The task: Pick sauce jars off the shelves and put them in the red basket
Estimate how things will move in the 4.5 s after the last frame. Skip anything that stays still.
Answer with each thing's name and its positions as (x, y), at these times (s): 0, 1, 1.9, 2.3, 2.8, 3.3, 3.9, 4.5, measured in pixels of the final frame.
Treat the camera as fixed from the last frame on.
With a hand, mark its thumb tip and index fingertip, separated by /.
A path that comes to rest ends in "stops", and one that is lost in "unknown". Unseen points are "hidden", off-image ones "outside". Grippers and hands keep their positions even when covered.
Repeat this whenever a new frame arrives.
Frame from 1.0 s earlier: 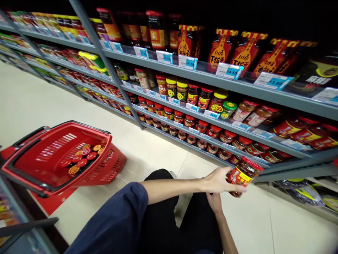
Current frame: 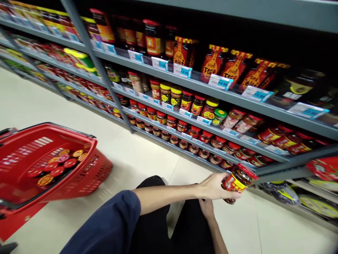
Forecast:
red-lidded chili sauce jar with red and yellow label: (237, 183) (213, 174) (161, 138) (156, 132) (155, 126) (154, 126) (155, 126) (149, 125)
left hand: (243, 200)/(233, 185) (214, 189)/(211, 176) (160, 146)/(161, 140) (154, 139)/(155, 131) (153, 133)/(154, 126) (152, 133)/(153, 126) (154, 134)/(155, 127) (150, 131)/(150, 127)
right hand: (199, 194)/(200, 188) (190, 193)/(193, 185) (165, 176)/(167, 173) stops

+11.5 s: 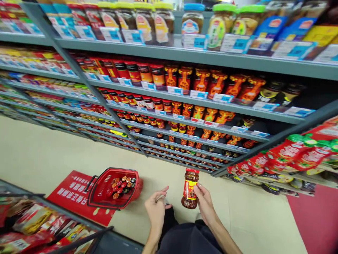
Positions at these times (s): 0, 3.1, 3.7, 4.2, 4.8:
red-lidded chili sauce jar with red and yellow label: (190, 188) (157, 196) (123, 174) (98, 173) (119, 194)
left hand: (163, 200)/(165, 195) (148, 192)/(163, 189) (114, 170)/(123, 164) (100, 172)/(98, 170) (125, 194)/(121, 192)
right hand: (194, 186)/(191, 182) (155, 197)/(158, 188) (123, 173)/(128, 170) (104, 174)/(101, 170) (128, 181)/(128, 181)

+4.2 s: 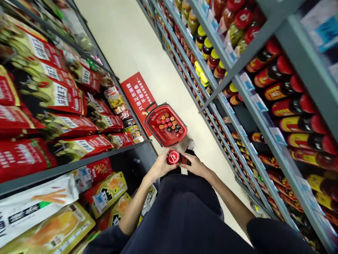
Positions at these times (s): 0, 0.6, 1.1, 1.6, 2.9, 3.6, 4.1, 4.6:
red-lidded chili sauce jar with red and yellow label: (176, 158) (167, 134) (167, 135) hidden hidden hidden hidden (191, 141)
red-lidded jar of pale garlic paste: (181, 131) (179, 130) (180, 131) (174, 133) (221, 215) (221, 187) (228, 154) (218, 137)
left hand: (179, 164)/(177, 153) (169, 138)/(168, 133) (170, 137)/(168, 133) (165, 129)/(168, 129) (227, 251)/(224, 216) (227, 206)/(231, 190) (233, 158)/(234, 151) (215, 141)/(219, 137)
right hand: (181, 166)/(178, 152) (176, 131)/(176, 129) (178, 130)/(178, 128) (173, 130)/(175, 128) (239, 251)/(245, 221) (238, 208)/(246, 192) (237, 159)/(244, 153) (217, 139)/(224, 136)

